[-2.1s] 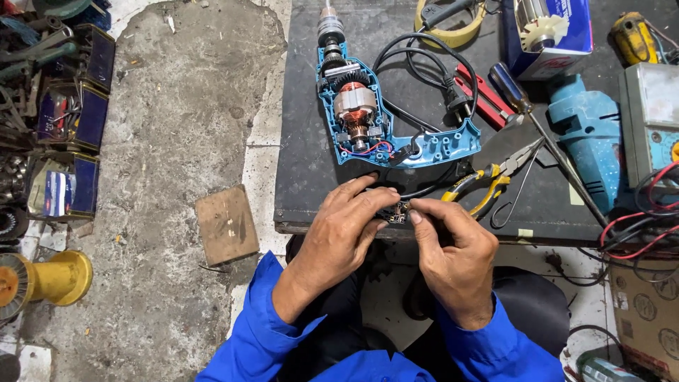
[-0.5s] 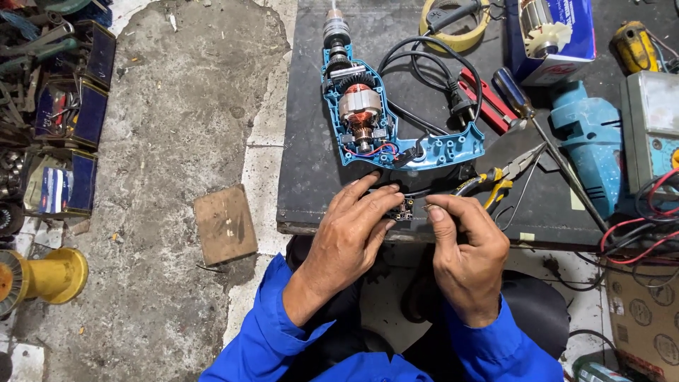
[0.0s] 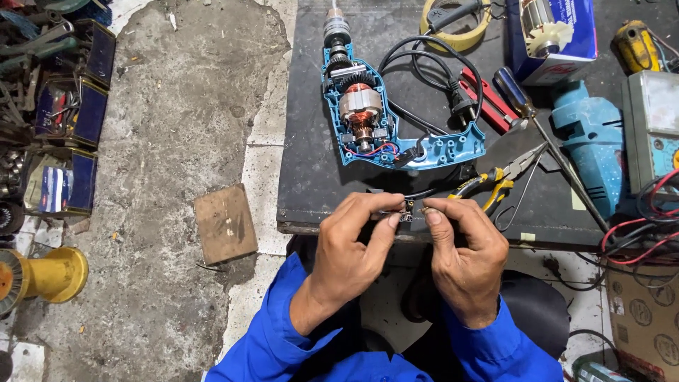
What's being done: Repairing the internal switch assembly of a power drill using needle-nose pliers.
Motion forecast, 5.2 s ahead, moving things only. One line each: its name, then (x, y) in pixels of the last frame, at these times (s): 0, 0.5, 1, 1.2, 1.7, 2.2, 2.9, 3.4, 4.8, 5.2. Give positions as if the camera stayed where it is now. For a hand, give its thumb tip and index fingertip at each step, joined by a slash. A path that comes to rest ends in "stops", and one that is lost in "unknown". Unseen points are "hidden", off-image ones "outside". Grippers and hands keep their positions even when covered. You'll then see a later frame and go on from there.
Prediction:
black drill trigger switch assembly: (401, 210) (404, 210) (404, 209) (405, 209) (405, 210) (406, 211) (401, 212) (408, 213) (432, 234) (432, 235)
left hand: (394, 214)/(402, 197) (409, 217)/(410, 202) (407, 218)/(408, 207) (408, 217)/(407, 207) (409, 217)/(408, 209) (399, 210)/(403, 205) (406, 227)/(401, 188) (418, 227)/(413, 197) (457, 246)/(444, 208) (453, 245)/(438, 208)
right hand: (434, 204)/(425, 199) (428, 214)/(423, 210) (425, 218)/(420, 215) (425, 219)/(420, 216) (424, 219)/(419, 215) (426, 215)/(425, 211) (420, 207)/(417, 206) (430, 209)/(427, 203) (473, 235)/(471, 231) (467, 238)/(469, 233)

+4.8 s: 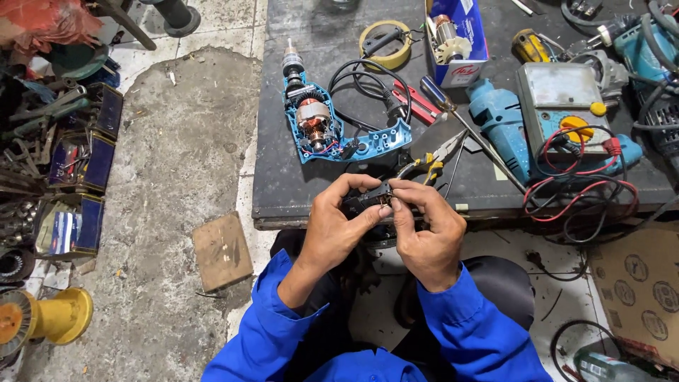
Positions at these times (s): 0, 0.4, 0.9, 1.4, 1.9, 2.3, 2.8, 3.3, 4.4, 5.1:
left hand: (390, 208)/(379, 180) (387, 208)/(375, 182) (387, 211)/(373, 184) (388, 211)/(374, 184) (384, 207)/(372, 182) (383, 208)/(371, 183) (386, 208)/(377, 181) (382, 205)/(375, 180) (375, 206)/(372, 183) (376, 200)/(371, 177)
right hand: (397, 195)/(395, 191) (392, 197)/(392, 193) (395, 196)/(391, 191) (396, 196)/(393, 190) (392, 197)/(389, 193) (390, 197)/(386, 194) (391, 194)/(387, 189) (388, 195)/(383, 191) (380, 197)/(377, 192) (385, 189)/(380, 186)

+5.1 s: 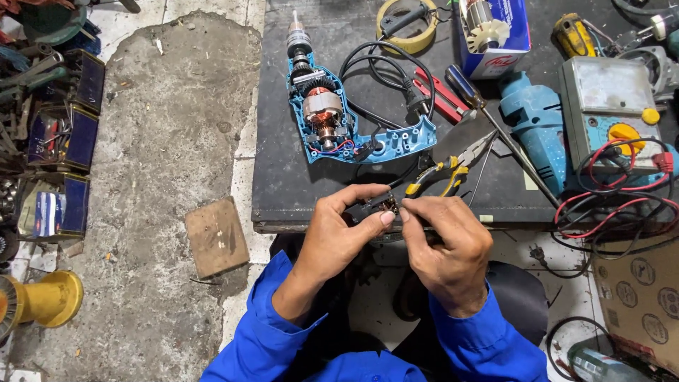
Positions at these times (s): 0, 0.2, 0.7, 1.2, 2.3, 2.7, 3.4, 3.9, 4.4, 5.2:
left hand: (392, 214)/(386, 184) (394, 213)/(386, 179) (395, 221)/(393, 181) (393, 220)/(391, 178) (389, 216)/(386, 175) (391, 203)/(380, 176) (382, 200)/(378, 179) (393, 203)/(385, 173) (377, 201)/(383, 181) (377, 204)/(383, 182)
right hand: (406, 205)/(401, 202) (401, 207)/(397, 202) (405, 205)/(399, 202) (405, 205)/(400, 202) (401, 205)/(396, 201) (401, 211)/(396, 208) (396, 215)/(393, 213) (398, 208)/(397, 206) (398, 213)/(397, 212) (389, 216)/(390, 216)

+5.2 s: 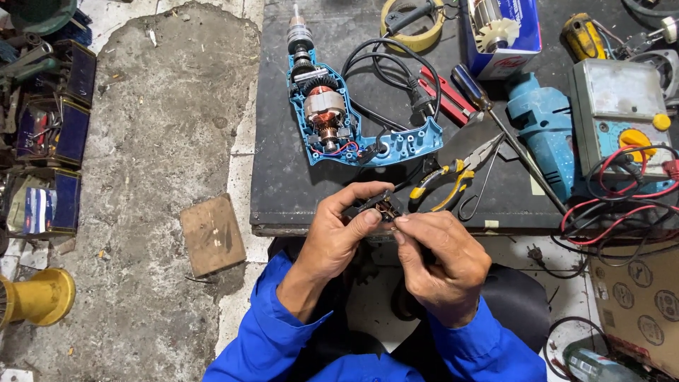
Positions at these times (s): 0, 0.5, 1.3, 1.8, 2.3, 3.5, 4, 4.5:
right hand: (396, 225)/(397, 224) (409, 212)/(408, 212) (402, 210)/(401, 208) (394, 213)/(394, 214) (406, 206)/(404, 205) (413, 207)/(410, 205) (410, 207)/(408, 204) (407, 205)/(404, 200)

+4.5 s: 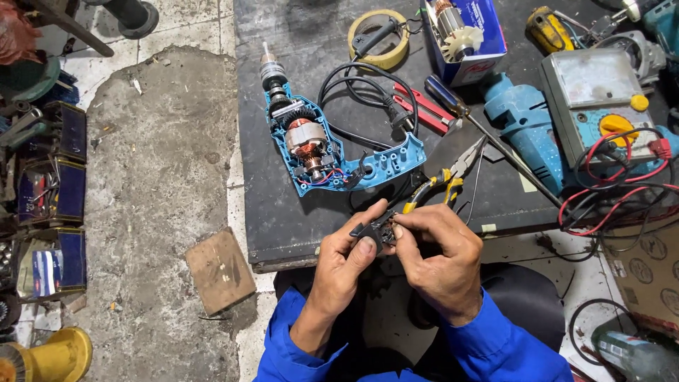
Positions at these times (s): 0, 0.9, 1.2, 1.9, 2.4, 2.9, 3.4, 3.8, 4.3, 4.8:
left hand: (373, 240)/(385, 203) (376, 238)/(388, 206) (378, 238)/(390, 206) (375, 239)/(389, 207) (365, 224)/(375, 192) (375, 230)/(386, 198) (379, 230)/(390, 198) (374, 226)/(390, 197) (366, 222)/(387, 201) (365, 222)/(374, 186)

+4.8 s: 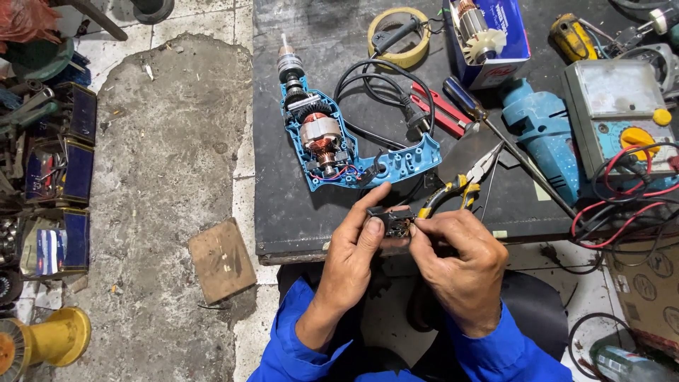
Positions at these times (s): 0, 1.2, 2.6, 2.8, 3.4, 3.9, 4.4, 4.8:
left hand: (379, 220)/(390, 185) (403, 232)/(398, 205) (391, 235)/(385, 207) (392, 235)/(386, 206) (396, 235)/(387, 194) (395, 234)/(384, 187) (396, 232)/(379, 186) (395, 232)/(383, 192)
right hand: (418, 223)/(417, 223) (418, 227)/(413, 225) (413, 230)/(409, 234) (414, 231)/(409, 236) (418, 237)/(412, 235) (418, 236)/(410, 232) stops

